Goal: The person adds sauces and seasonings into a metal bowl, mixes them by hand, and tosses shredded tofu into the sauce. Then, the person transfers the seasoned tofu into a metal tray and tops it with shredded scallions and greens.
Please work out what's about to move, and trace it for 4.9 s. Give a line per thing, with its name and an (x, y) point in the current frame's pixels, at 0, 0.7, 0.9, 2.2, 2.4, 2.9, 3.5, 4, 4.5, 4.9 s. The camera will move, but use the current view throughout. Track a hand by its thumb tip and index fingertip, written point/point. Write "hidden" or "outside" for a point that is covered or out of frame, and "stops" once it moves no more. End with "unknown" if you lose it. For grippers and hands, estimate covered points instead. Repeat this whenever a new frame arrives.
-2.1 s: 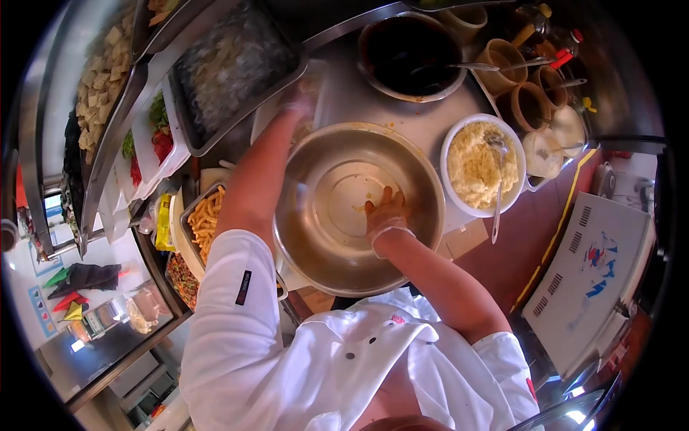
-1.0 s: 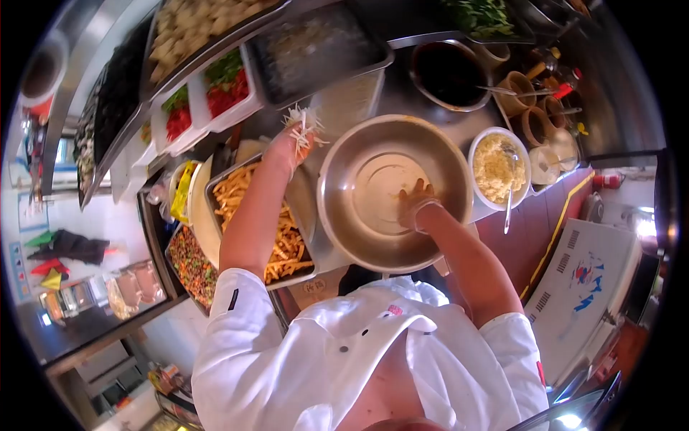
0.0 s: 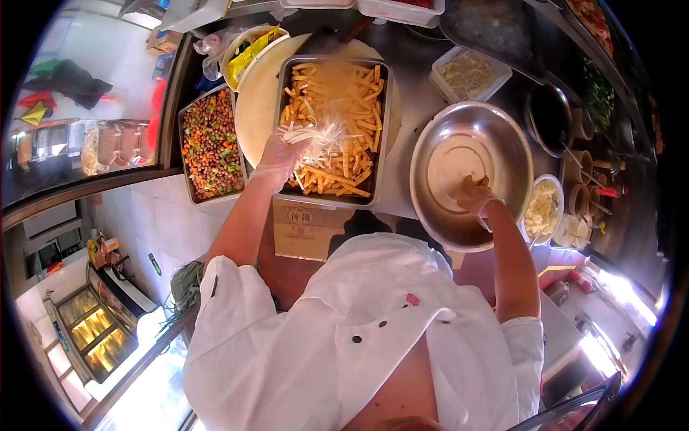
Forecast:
handful of shredded white scallions: hidden hidden hidden hidden hidden hidden hidden hidden (486, 74) (425, 66)
left hand: (310, 140)/(308, 135) (319, 99)/(305, 103) (304, 100)/(305, 97) (316, 95)/(321, 87) (313, 92)/(317, 81) (336, 98)/(353, 74) (443, 82)/(445, 78) (470, 80)/(478, 72) (472, 72)/(475, 69) (399, 70)/(396, 62)
right hand: (460, 203)/(470, 176) (450, 203)/(472, 170) (452, 203)/(471, 170) (452, 203)/(472, 170) (452, 202)/(473, 169) (456, 203)/(474, 167) (467, 202)/(477, 171) (469, 190)/(474, 170) (462, 207)/(479, 168) (458, 207)/(481, 165)

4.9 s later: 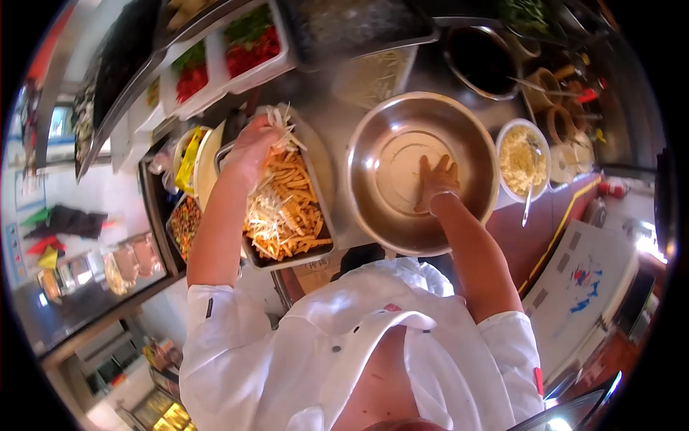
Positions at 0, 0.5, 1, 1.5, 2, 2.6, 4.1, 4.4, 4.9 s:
handful of shredded white scallions: (282, 125) (259, 186) stops
left hand: (283, 130)/(281, 121) (238, 199)/(235, 192) (226, 179)/(222, 167) (228, 205)/(225, 187) (225, 218)/(219, 198) (248, 235)/(249, 221) (243, 135)/(239, 131) (232, 163)/(236, 157) (272, 125)/(276, 109)

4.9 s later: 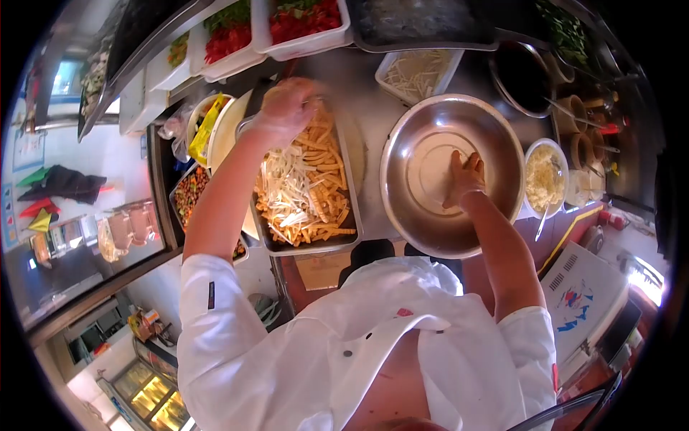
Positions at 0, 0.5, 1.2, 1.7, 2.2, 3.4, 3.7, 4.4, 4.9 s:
handful of chopped leafy greens: hidden hidden hidden hidden (354, 76) (350, 70) (339, 70) (257, 171) (274, 196)
left hand: (315, 101)/(320, 85) (367, 43)/(360, 28) (352, 98)/(342, 87) (358, 74)/(358, 45) (350, 58)/(325, 43) (336, 43)/(347, 43) (330, 53)/(344, 48) (260, 163)/(255, 151) (252, 193)/(251, 175)
right hand: (449, 207)/(458, 152) (452, 206)/(459, 151) (453, 207)/(461, 151) (453, 205)/(461, 151) (453, 206)/(461, 152) (453, 206)/(461, 151) (453, 208)/(462, 153) (368, 154)/(365, 147) (307, 164)/(302, 149)

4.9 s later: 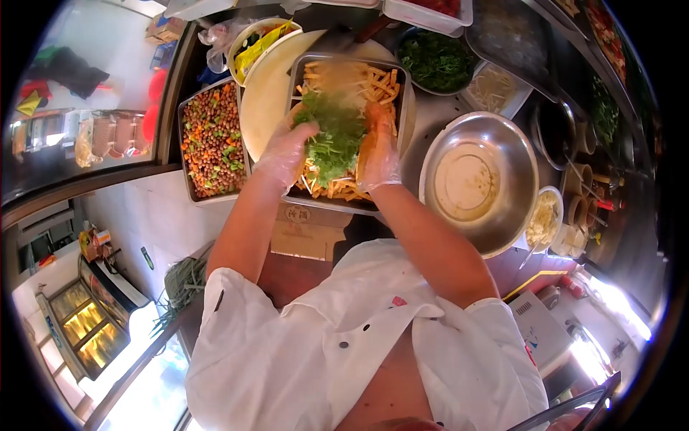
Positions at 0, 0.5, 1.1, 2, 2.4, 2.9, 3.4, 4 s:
handful of chopped leafy greens: (332, 135) (338, 141) (337, 142) (339, 136) (337, 142) (337, 137) (347, 142) (347, 142)
left hand: (319, 121)/(315, 104) (340, 109)/(337, 93) (341, 119)/(342, 93) (328, 153)/(337, 128) (343, 104)/(349, 81) (325, 118)/(330, 89) (320, 105)/(332, 66) (360, 106)/(355, 66)
right hand: (380, 117)/(371, 102) (372, 124)/(370, 111) (349, 146)/(361, 117) (354, 149)/(352, 134) (373, 157)/(366, 141) (483, 165)/(488, 155) (469, 201)/(488, 180) (468, 204)/(488, 177)

